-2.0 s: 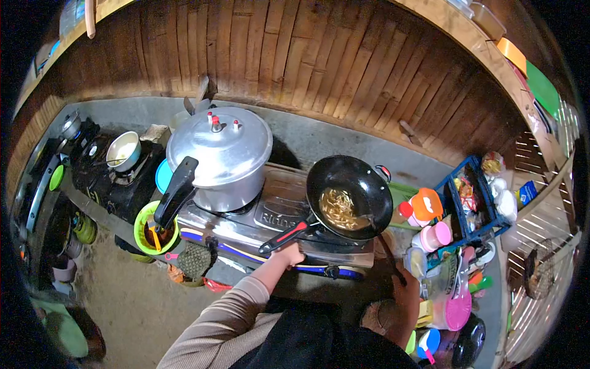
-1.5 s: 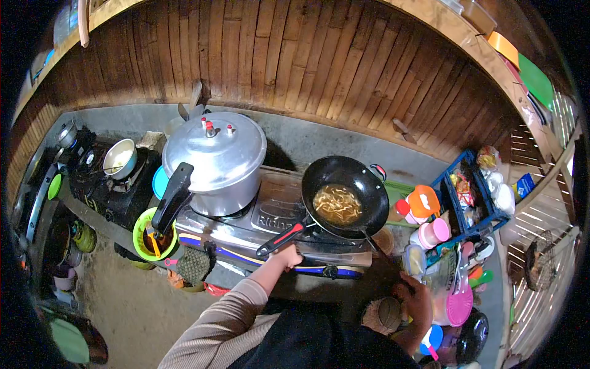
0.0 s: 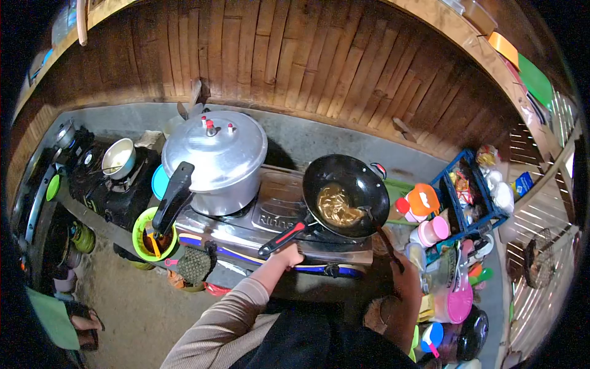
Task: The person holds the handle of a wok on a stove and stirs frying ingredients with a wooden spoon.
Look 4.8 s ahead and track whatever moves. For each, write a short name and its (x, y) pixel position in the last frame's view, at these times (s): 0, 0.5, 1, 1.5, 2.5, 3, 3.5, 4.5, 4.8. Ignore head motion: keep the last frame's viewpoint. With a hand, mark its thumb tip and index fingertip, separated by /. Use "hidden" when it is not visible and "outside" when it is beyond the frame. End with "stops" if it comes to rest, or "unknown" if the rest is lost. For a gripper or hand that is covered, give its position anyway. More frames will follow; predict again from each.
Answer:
wooden-handled cooking spoon: (382, 235) (389, 254) (356, 216) (368, 205) (380, 247) (357, 208) (373, 223) (358, 232) (358, 211)
right hand: (393, 261)/(397, 248) (408, 278)/(410, 264) (365, 236)/(368, 224) (375, 230)/(378, 220) (401, 278)/(402, 265) (365, 234)/(368, 223) (381, 246)/(386, 235) (377, 263)/(379, 250) (366, 234)/(369, 222)

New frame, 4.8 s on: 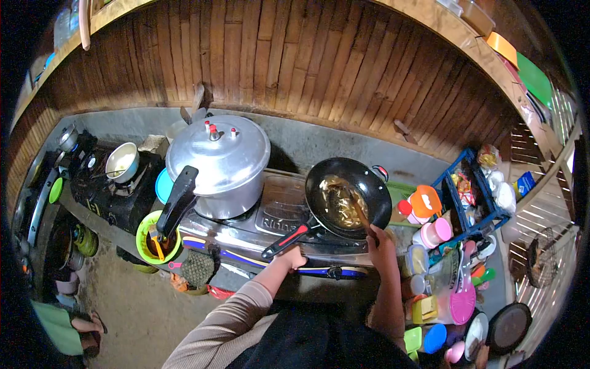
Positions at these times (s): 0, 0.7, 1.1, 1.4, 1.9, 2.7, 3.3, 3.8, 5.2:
wooden-handled cooking spoon: (360, 213) (383, 239) (389, 253) (375, 250) (362, 211) (389, 248) (361, 233) (371, 213) (356, 228)
right hand: (369, 236)/(371, 224) (396, 267)/(399, 255) (407, 283)/(407, 270) (392, 278)/(394, 261) (368, 236)/(370, 223) (410, 277)/(411, 263) (379, 263)/(379, 250) (376, 234)/(379, 223) (371, 258)/(373, 245)

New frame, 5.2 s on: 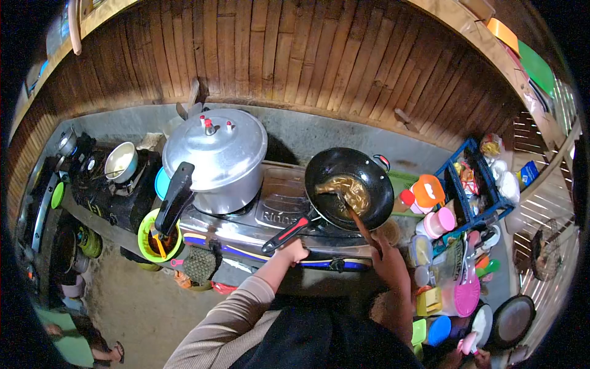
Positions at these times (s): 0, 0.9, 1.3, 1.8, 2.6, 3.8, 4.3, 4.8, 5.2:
wooden-handled cooking spoon: (357, 220) (389, 236) (397, 247) (367, 220) (376, 216) (386, 240) (356, 210) (373, 206) (379, 234)
right hand: (373, 251)/(375, 237) (404, 260)/(406, 247) (419, 279)/(421, 266) (380, 247)/(382, 235) (382, 236)/(386, 226) (407, 271)/(409, 256) (368, 236)/(371, 225) (377, 222)/(381, 211) (385, 254)/(391, 243)

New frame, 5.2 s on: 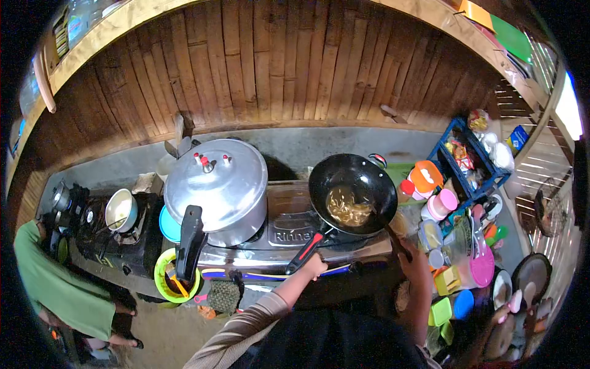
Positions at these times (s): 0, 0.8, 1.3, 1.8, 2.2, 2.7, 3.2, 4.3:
wooden-handled cooking spoon: (391, 233) (388, 250) (362, 224) (372, 208) (381, 216) (388, 244) (384, 247) (383, 221)
right hand: (400, 251)/(404, 239) (407, 277)/(408, 263) (374, 245)/(376, 232) (379, 225)/(382, 212) (389, 234)/(390, 223) (410, 271)/(411, 257) (404, 273)/(404, 259) (393, 243)/(396, 230)

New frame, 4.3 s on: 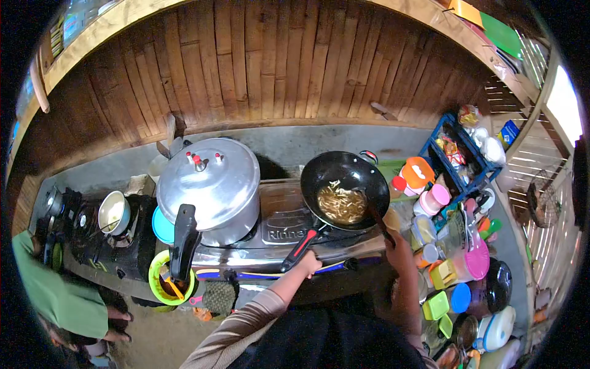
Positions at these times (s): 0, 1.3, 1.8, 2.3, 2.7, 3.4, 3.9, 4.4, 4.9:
wooden-handled cooking spoon: (376, 216) (360, 226) (367, 205) (383, 227) (392, 232) (359, 218) (371, 209) (383, 234) (380, 236)
right hand: (387, 237)/(390, 225) (379, 249)/(379, 236) (376, 221)/(377, 210) (396, 249)/(398, 237) (414, 265)/(415, 252) (378, 241)/(378, 228) (382, 225)/(383, 214) (408, 259)/(407, 247) (403, 264)/(402, 252)

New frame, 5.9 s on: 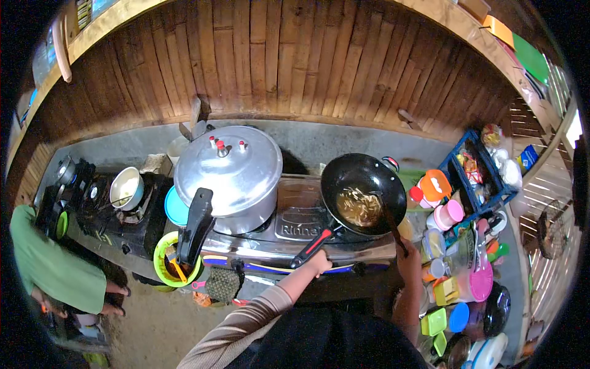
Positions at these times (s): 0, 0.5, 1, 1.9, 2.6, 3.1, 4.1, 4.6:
wooden-handled cooking spoon: (393, 226) (395, 249) (398, 252) (382, 213) (410, 233) (423, 253) (392, 211) (408, 246)
right hand: (399, 245)/(402, 235) (412, 276)/(415, 264) (418, 282)/(419, 270) (392, 233)/(394, 221) (420, 252)/(423, 240) (437, 277)/(437, 263) (397, 230)/(399, 220) (421, 271)/(423, 257)

